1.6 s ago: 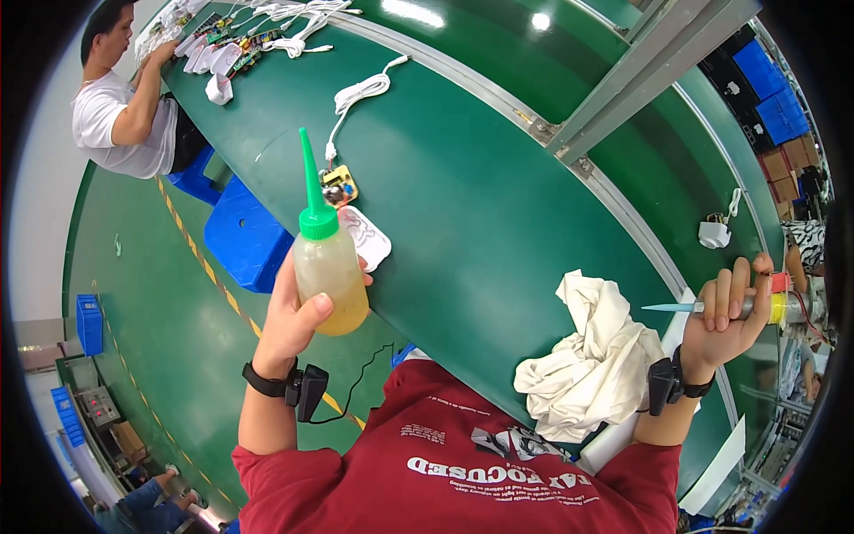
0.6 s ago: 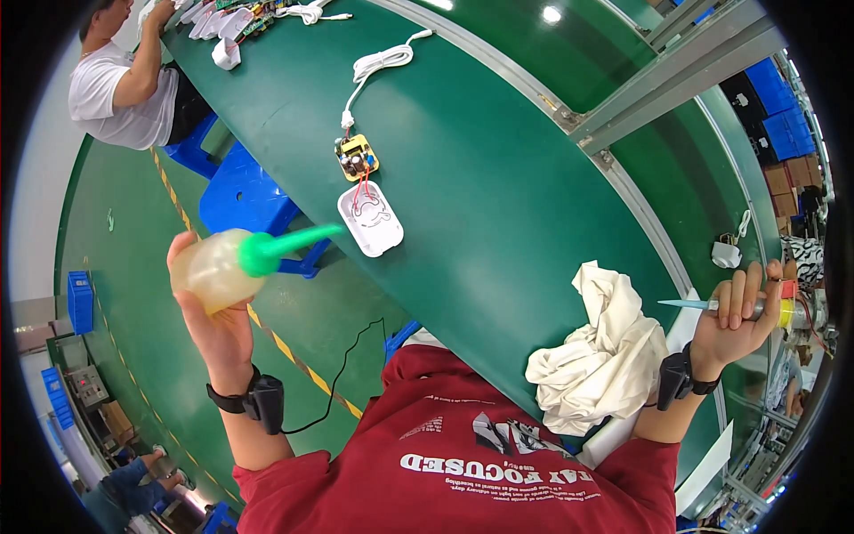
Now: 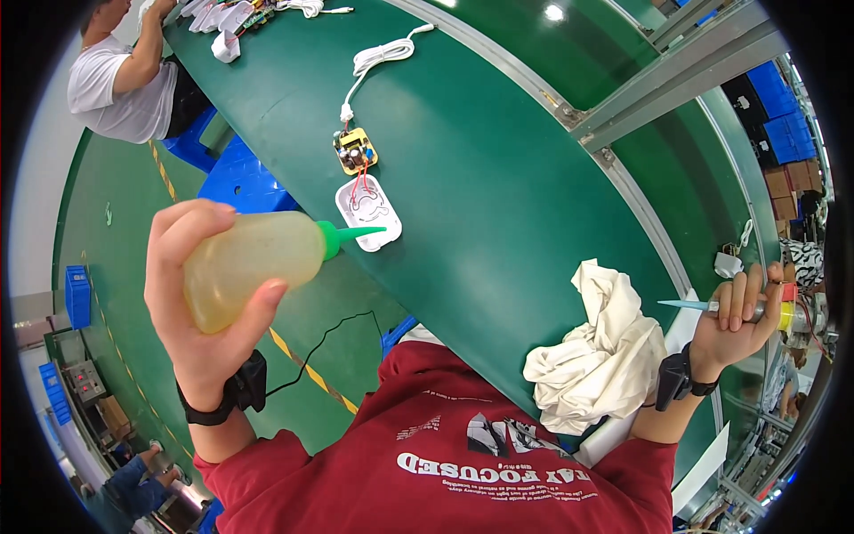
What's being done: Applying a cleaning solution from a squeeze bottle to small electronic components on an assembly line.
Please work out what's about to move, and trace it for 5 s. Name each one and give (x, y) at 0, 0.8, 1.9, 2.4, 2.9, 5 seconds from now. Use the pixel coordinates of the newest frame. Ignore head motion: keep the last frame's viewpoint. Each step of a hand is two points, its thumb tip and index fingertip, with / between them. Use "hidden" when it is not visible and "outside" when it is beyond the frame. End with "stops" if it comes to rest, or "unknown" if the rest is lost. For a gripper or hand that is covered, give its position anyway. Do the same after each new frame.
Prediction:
squeeze bottle with green nozzle: (260, 262) (296, 246) (308, 256) (311, 266) (312, 280) (454, 37)
glue dispenser gun with blue tip: (764, 315) (765, 310) hidden (755, 309) (752, 317) (746, 330)
left hand: (274, 278)/(213, 213) (319, 258)/(298, 197) (326, 265)/(311, 212) (325, 273)/(319, 224) (332, 284)/(340, 241) (484, 69)/(452, 21)

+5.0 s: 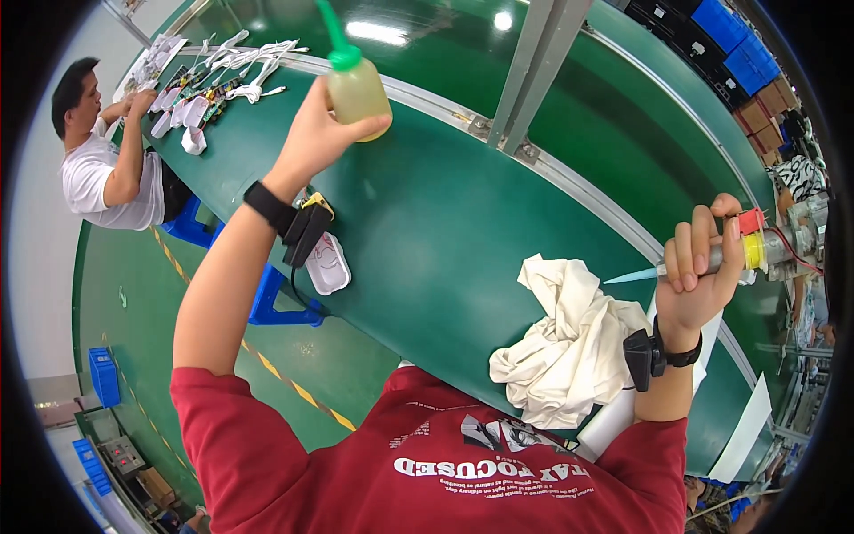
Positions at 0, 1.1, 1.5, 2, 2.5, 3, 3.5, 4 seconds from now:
squeeze bottle with green nozzle: (358, 93) (376, 112) stops
glue dispenser gun with blue tip: (737, 254) (733, 260) (740, 266) (738, 281) (732, 287) (732, 284) (738, 279) (746, 278)
circuit board with white shell and cable: (318, 207) (300, 231) (518, 306) (592, 310) (610, 307) (620, 310) (632, 312) (656, 177)
left hand: (382, 112)/(357, 81) (303, 225)/(312, 213) (504, 322)/(514, 286) (563, 340)/(579, 304) (569, 341)/(587, 303) (569, 340)/(586, 303) (564, 338)/(582, 302) (638, 191)/(650, 160)
right hand: (737, 220)/(718, 205) (736, 225)/(714, 209) (741, 229)/(720, 215) (726, 246)/(706, 242) (714, 251)/(700, 253) (711, 250)/(701, 256) (729, 242)/(708, 212) (740, 245)/(718, 217)

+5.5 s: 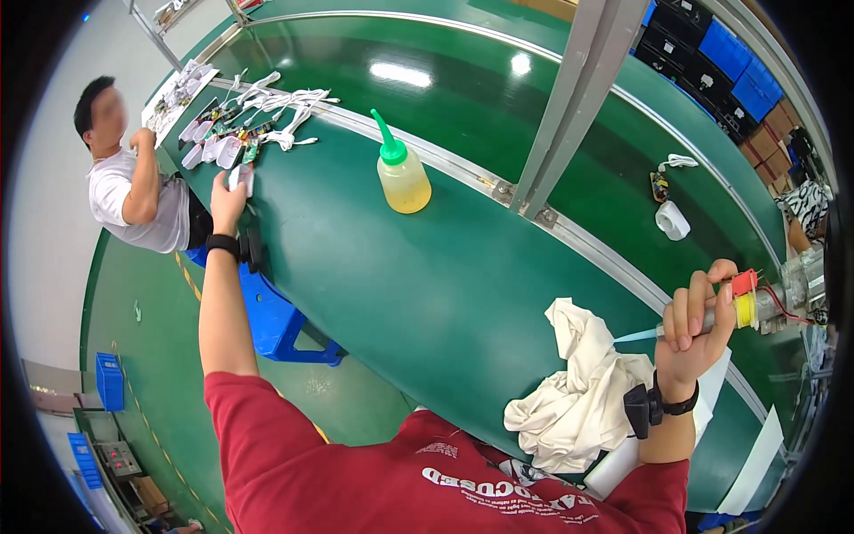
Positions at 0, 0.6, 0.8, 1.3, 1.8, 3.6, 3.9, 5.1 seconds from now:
squeeze bottle with green nozzle: (403, 179) (403, 179) (403, 179) (403, 179) (403, 179) (403, 179) (403, 179) (336, 371)
glue dispenser gun with blue tip: (730, 314) (733, 318) (733, 318) (734, 316) (735, 314) (728, 278) hidden (723, 269)
circuit board with white shell and cable: (248, 154) (309, 202) (338, 233) (364, 272) (364, 272) (389, 296) (393, 287) (393, 287)
left hand: (239, 184)/(224, 170) (333, 263)/(321, 232) (362, 310)/(341, 264) (379, 335)/(358, 287) (397, 201)/(375, 174) (394, 358)/(415, 342) (372, 303)/(373, 280) (328, 394)/(338, 338)

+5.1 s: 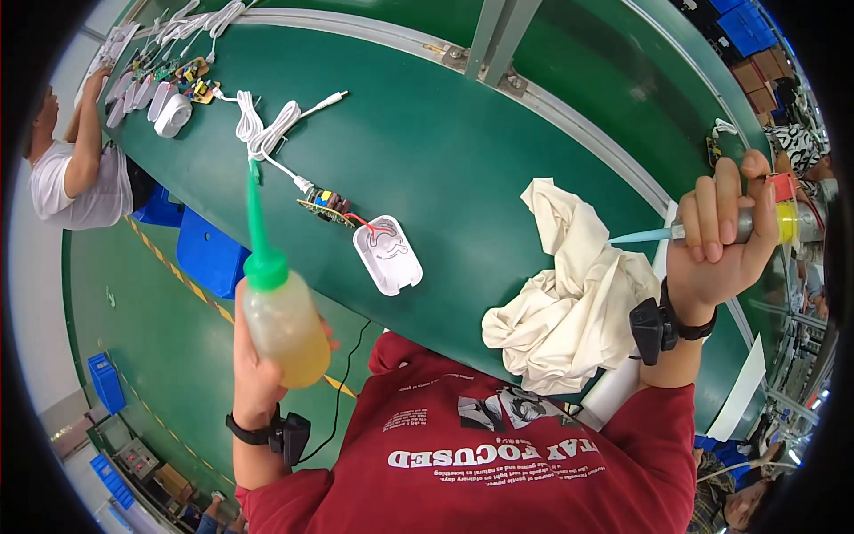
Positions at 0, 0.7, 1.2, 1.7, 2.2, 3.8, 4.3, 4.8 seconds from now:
squeeze bottle with green nozzle: (284, 324) (200, 322) (199, 317) (283, 315) (316, 305) (334, 306) (329, 316) (313, 314)
glue dispenser gun with blue tip: (761, 224) (760, 212) (757, 207) hidden hidden hidden (749, 218) (747, 218)
left hand: (279, 371)/(279, 277) (181, 357)/(169, 292) (162, 350)/(165, 290) (311, 355)/(225, 278) (340, 332)/(304, 269) (349, 326)/(330, 275) (347, 332)/(338, 290) (330, 339)/(287, 286)
right hand: (774, 187)/(751, 164) (773, 172)/(748, 150) (769, 169)/(743, 147) unknown

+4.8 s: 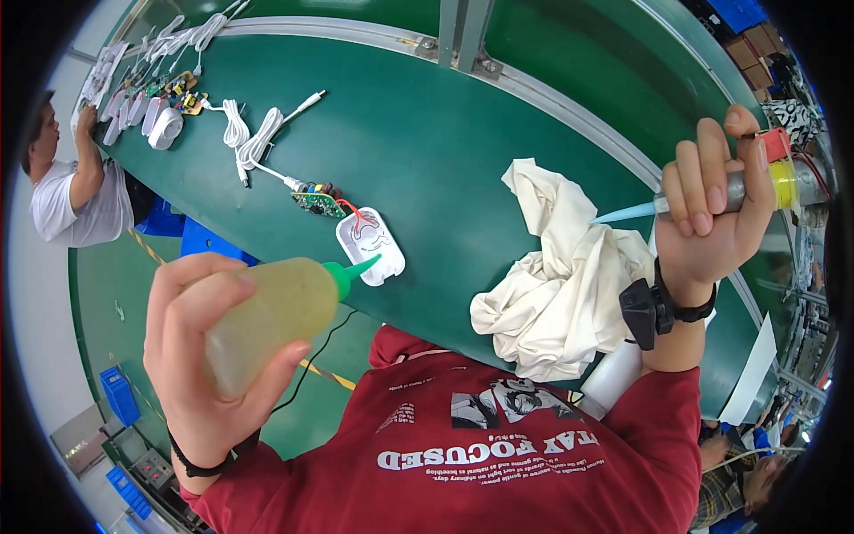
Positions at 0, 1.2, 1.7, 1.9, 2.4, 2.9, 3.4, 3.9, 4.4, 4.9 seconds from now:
squeeze bottle with green nozzle: (274, 318) (191, 139) (294, 45) stops
glue dispenser gun with blue tip: (755, 187) (760, 189) (760, 191) (760, 191) (761, 198) (769, 202) (768, 237) (757, 238) (752, 234) (755, 228)
circuit board with white shell and cable: (319, 200) (319, 200) (319, 200) (319, 200) (311, 192) (349, 269) (554, 275) (581, 268) (589, 269) (598, 267)
left hand: (299, 344)/(245, 288) (167, 191)/(224, 96) (316, 62)/(292, 38) (301, 68)/(275, 41) (324, 187)/(279, 183) (331, 269)/(340, 218) (538, 292)/(552, 248) (553, 290)/(570, 242) (555, 284)/(568, 242) (550, 282)/(563, 239)

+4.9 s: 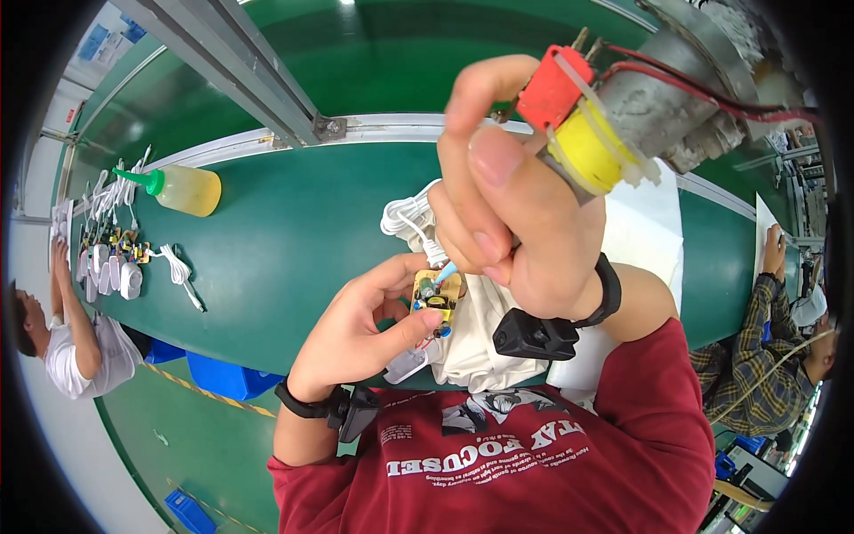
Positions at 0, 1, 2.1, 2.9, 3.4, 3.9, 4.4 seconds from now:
squeeze bottle with green nozzle: (185, 190) (185, 190) (185, 190) (185, 190) (186, 190) (164, 300) (198, 381)
glue dispenser gun with blue tip: (587, 154) (595, 134) (591, 136) (586, 135) (588, 141) (578, 121) (570, 115)
circuit board with white shell and cable: (438, 296) (393, 38) stops
circuit board with white shell and cable: hidden hidden (74, 264) (280, 250) stops
left hand: (439, 315)/(445, 266) (402, 147)/(414, 133) (65, 302)/(68, 307) (353, 337)/(324, 322) (203, 194)/(167, 189) (160, 318)/(150, 278) (182, 410)/(187, 359)
right hand: (487, 125)/(470, 112) (551, 84)/(501, 78) (557, 80)/(510, 84) (553, 81)/(497, 80) (554, 85)/(497, 84) (553, 71)/(495, 74) (556, 59)/(488, 62)

